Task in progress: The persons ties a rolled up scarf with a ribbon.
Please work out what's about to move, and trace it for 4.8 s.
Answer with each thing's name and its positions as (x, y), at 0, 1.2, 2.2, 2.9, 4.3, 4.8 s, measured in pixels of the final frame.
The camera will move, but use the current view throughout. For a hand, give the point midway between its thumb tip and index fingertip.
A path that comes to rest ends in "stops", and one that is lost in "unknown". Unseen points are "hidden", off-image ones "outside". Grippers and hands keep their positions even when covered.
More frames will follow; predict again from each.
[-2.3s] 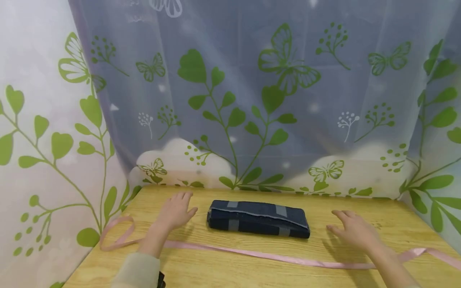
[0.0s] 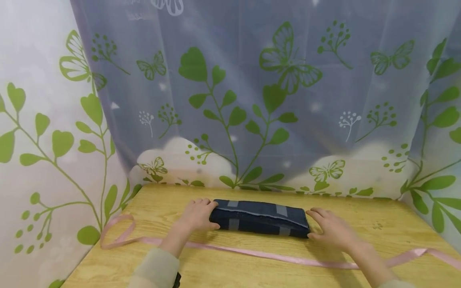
right hand: (303, 219) (296, 224) (294, 225) (294, 224) (294, 218) (294, 218)

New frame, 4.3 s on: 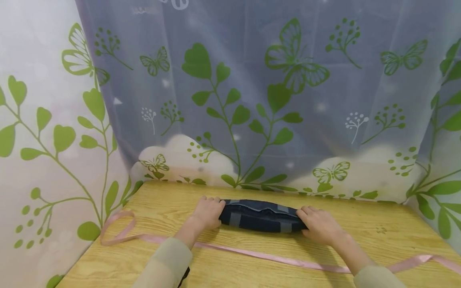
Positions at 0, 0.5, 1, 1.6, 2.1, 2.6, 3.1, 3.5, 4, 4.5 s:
rolled navy scarf: (261, 216) (261, 217) (261, 216) (260, 216) (260, 215) (261, 218) (261, 219) (261, 222) (262, 225) (259, 230)
left hand: (224, 210) (222, 208) (222, 207) (221, 205) (223, 201) (222, 201) (223, 201) (224, 199) stops
right hand: (296, 220) (297, 220) (297, 220) (298, 223) (298, 225) (296, 230) (294, 231) (293, 236) (289, 241) (283, 250)

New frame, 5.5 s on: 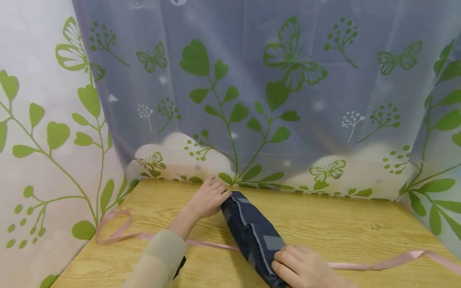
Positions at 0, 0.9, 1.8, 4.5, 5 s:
rolled navy scarf: (254, 235) (259, 238) (266, 238) (265, 248) (265, 247)
left hand: (227, 196) (241, 197) (252, 194) (250, 207) (249, 208)
right hand: (269, 269) (265, 283) (262, 285) unknown

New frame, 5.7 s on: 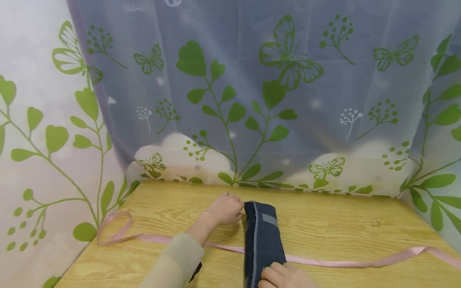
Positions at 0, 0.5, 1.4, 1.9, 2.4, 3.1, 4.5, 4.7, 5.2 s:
left hand: (241, 209) (237, 214) (234, 227) (232, 234) (229, 239) (220, 242) (216, 239) (215, 238) (210, 234)
right hand: (255, 285) (265, 266) (294, 245) (305, 251) (308, 254) (315, 258) (313, 250) (315, 247) (328, 246)

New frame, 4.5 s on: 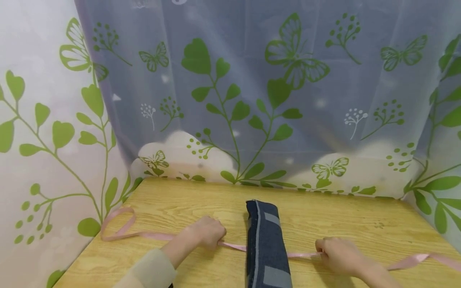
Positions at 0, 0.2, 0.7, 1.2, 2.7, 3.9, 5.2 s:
left hand: (218, 237) (217, 236) (212, 232) (212, 232) (203, 218) (215, 204) (226, 196)
right hand: (315, 250) (317, 247) (331, 246) (345, 246) (359, 231) (356, 212) (340, 208)

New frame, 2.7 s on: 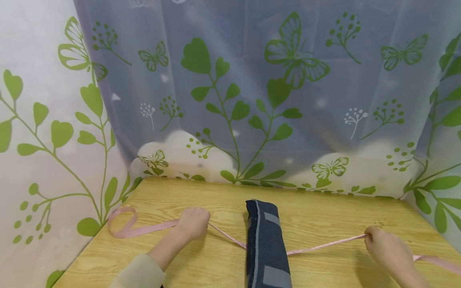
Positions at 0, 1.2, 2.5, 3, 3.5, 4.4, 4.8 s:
left hand: (203, 218) (215, 203) (226, 195) (233, 190) (241, 191) (255, 193) (260, 191)
right hand: (359, 231) (356, 211) (340, 208) (330, 204) (318, 201) (295, 206) (289, 205)

